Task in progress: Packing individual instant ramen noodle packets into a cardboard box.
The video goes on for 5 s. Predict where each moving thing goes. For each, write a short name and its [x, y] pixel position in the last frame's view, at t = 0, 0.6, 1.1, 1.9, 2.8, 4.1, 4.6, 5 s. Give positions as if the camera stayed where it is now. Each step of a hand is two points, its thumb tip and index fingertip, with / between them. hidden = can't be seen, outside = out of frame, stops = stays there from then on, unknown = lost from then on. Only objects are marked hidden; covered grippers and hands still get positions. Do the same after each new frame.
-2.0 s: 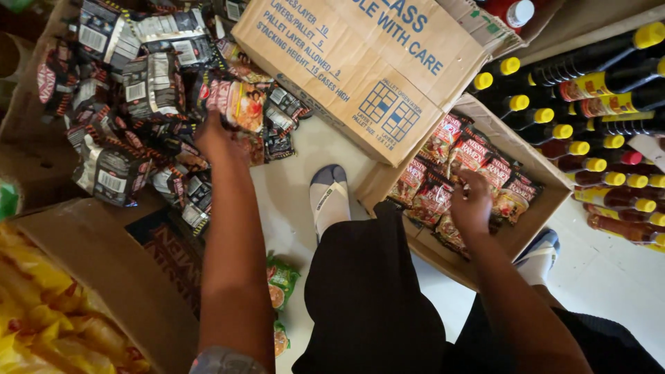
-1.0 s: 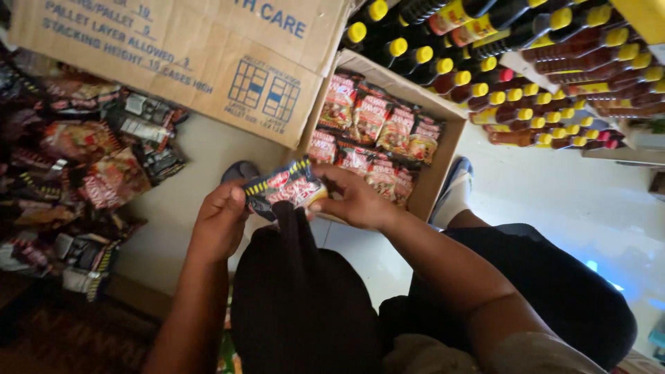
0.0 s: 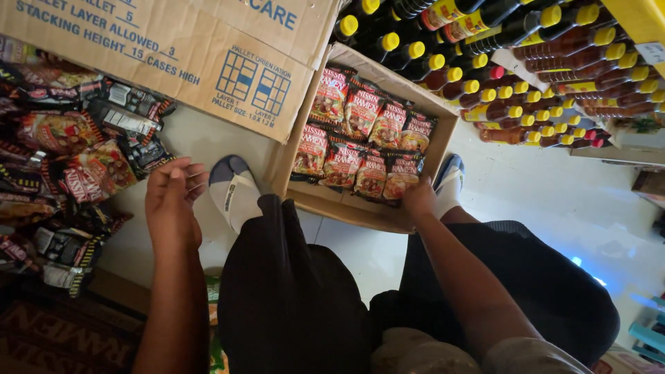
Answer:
black ramen packet with yellow stripes: [402, 175] [400, 176] [349, 226] stops
red and black ramen packet: [99, 171] [99, 171] [99, 171] [100, 167] [196, 209] [339, 116] [332, 86] [318, 89]
left hand: [178, 171]/[183, 163] [172, 174]/[177, 168] [173, 171]/[179, 166] [104, 185]/[115, 177] [203, 196]/[158, 173] [174, 158]/[184, 158] [158, 166]/[168, 166] [159, 167]/[168, 167]
right hand: [411, 183]/[420, 178] [390, 192]/[403, 166] [375, 183]/[377, 167] [334, 173]/[330, 166] [249, 208]/[247, 187] [344, 148]/[346, 146] [337, 103]/[339, 105] [334, 108]/[347, 72]

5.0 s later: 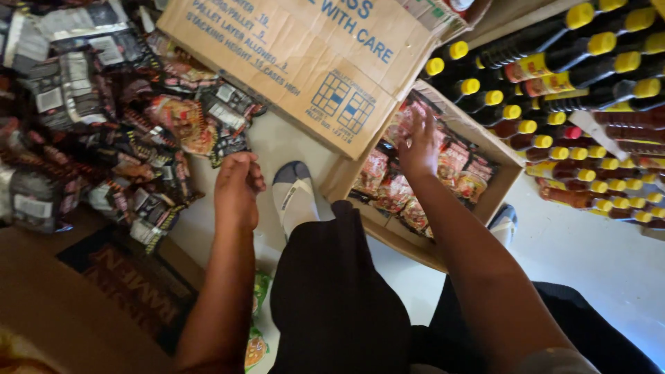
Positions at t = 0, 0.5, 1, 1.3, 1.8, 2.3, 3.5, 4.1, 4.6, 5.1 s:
red and black ramen packet: [178, 116] [178, 116] [165, 108] [221, 124] [289, 196] [339, 186] [328, 171] [392, 140] [435, 148] [432, 142]
left hand: [243, 158]/[250, 160] [215, 154]/[212, 150] [199, 118]/[201, 106] [220, 121]/[224, 121] [229, 168]/[230, 166] [294, 178]/[291, 175] [318, 167]/[317, 160] [269, 158]/[248, 129] [240, 157]/[243, 147] [232, 153]/[235, 146]
right hand: [401, 140]/[422, 109] [396, 141]/[405, 110] [386, 169]/[387, 152] [362, 178]/[361, 170] [322, 222]/[324, 195] [382, 169]/[365, 165] [355, 174]/[368, 133] [391, 170]/[392, 150] [441, 160]/[449, 164] [434, 149]/[462, 136]

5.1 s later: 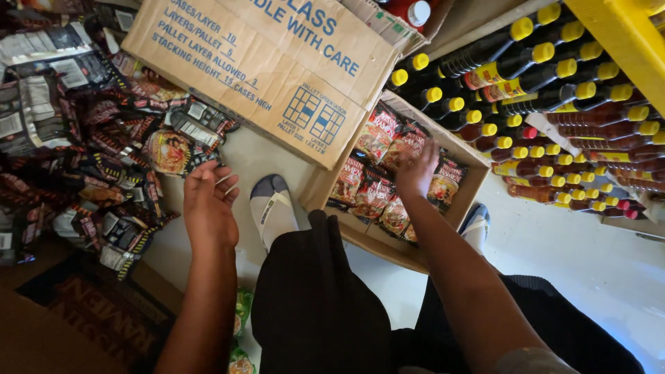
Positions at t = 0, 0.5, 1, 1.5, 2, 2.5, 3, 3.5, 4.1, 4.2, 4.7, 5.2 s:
black ramen packet with yellow stripes: [167, 151] [167, 151] [167, 151] [170, 150] [298, 196] [300, 205] [374, 169] [442, 176] [437, 164] [440, 160] [437, 168] [437, 168]
left hand: [206, 173]/[210, 165] [190, 176]/[193, 175] [200, 186]/[201, 183] [184, 165]/[184, 162] [293, 213]/[279, 215] [291, 193]/[289, 178] [265, 181]/[271, 162] [243, 182]/[250, 172] [232, 180]/[239, 170] [231, 180]/[238, 171] [210, 193]/[202, 187] [203, 170]/[213, 176]
right hand: [407, 154]/[432, 140] [389, 165]/[389, 150] [335, 184]/[334, 177] [340, 195]/[334, 187] [326, 184]/[318, 151] [326, 183]/[323, 177] [377, 183]/[385, 167] [441, 183]/[447, 177] [422, 168]/[457, 153] [403, 170]/[435, 145] [396, 170]/[394, 163] [341, 207]/[339, 197]

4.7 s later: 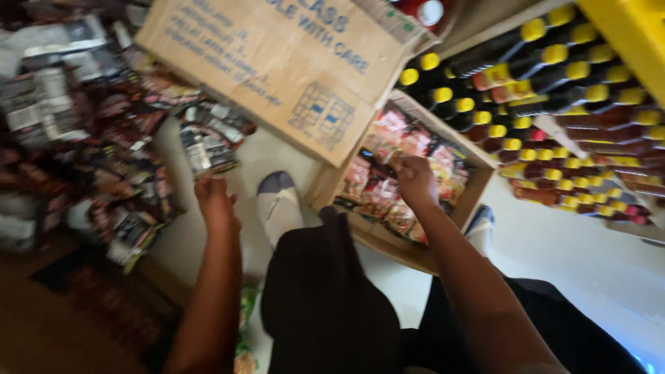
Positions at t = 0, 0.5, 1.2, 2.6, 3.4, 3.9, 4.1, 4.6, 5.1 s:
black ramen packet with yellow stripes: [208, 150] [226, 143] [295, 162] [311, 195] [491, 185] [480, 177] [485, 173] [470, 193] [470, 193]
left hand: [223, 180]/[216, 174] [218, 157]/[227, 164] [311, 218]/[316, 204] [292, 172]/[296, 180] [262, 171]/[266, 167] [259, 171]/[264, 168] [258, 170]/[262, 166] [251, 170]/[256, 171] [223, 175]/[228, 176]
right hand: [406, 168]/[405, 161] [350, 199]/[349, 189] [312, 175]/[312, 159] [333, 203]/[332, 176] [485, 194]/[495, 196] [475, 189]/[507, 180] [462, 201]/[482, 182] [446, 185]/[463, 175] [453, 171]/[461, 160]

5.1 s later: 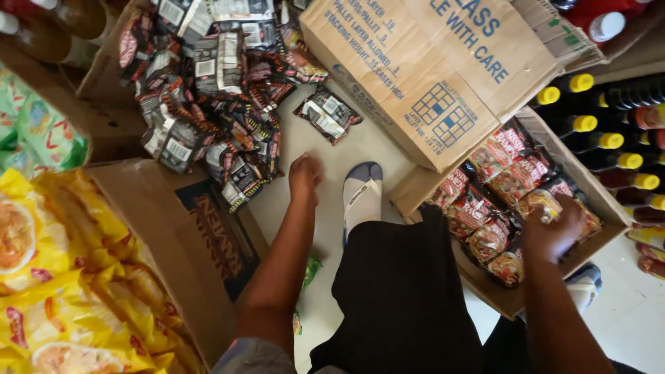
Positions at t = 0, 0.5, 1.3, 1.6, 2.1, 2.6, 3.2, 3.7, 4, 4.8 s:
red and black ramen packet: [328, 113] [328, 113] [416, 193] [430, 201] [451, 196] [445, 192] [453, 192] stops
red and black ramen packet: [176, 140] [176, 140] [176, 140] [176, 140] [176, 140] [176, 140] [157, 142] [219, 132] [398, 175] [398, 169]
left hand: [308, 152]/[311, 155] [317, 137]/[317, 141] [390, 177]/[396, 163] [396, 182]/[398, 177] [351, 160]/[354, 156] [302, 148]/[304, 144] [143, 156]/[174, 141] [233, 154]/[207, 161] [372, 192]/[380, 188] [358, 160]/[354, 163]
right hand: [541, 206]/[555, 197] [403, 204]/[396, 191] [408, 210]/[408, 192] [421, 215]/[431, 196] [446, 198]/[452, 197] [440, 193]/[456, 199] [436, 213]/[442, 203] [435, 197]/[439, 188] [433, 173]/[400, 162] [407, 208]/[417, 177]

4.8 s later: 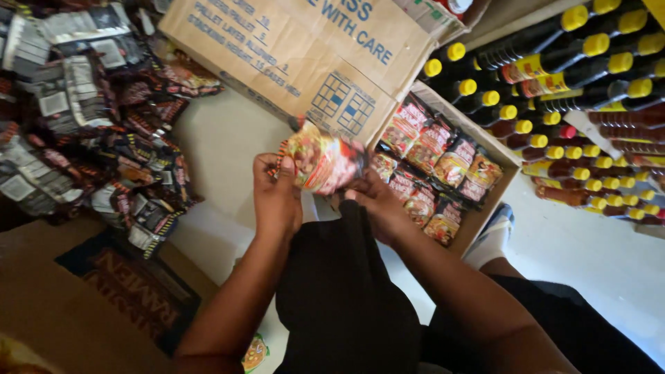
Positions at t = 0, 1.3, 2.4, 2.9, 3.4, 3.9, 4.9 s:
red and black ramen packet: [324, 161] [411, 191] [407, 186] stops
red and black ramen packet: [29, 179] [29, 179] [29, 179] [61, 183] [324, 171] [395, 194] [436, 212]
left hand: [288, 159]/[285, 163] [330, 186]/[334, 180] [112, 181]/[52, 200] [88, 170]/[40, 171] [323, 191]/[314, 160] [334, 193]/[329, 171] [276, 173]/[274, 162]
right hand: [347, 195]/[351, 161] [436, 175]/[440, 175] [399, 187]/[423, 163] [390, 181]/[409, 154] [330, 188]/[328, 165] [397, 202]/[400, 189] [439, 217]/[460, 192]

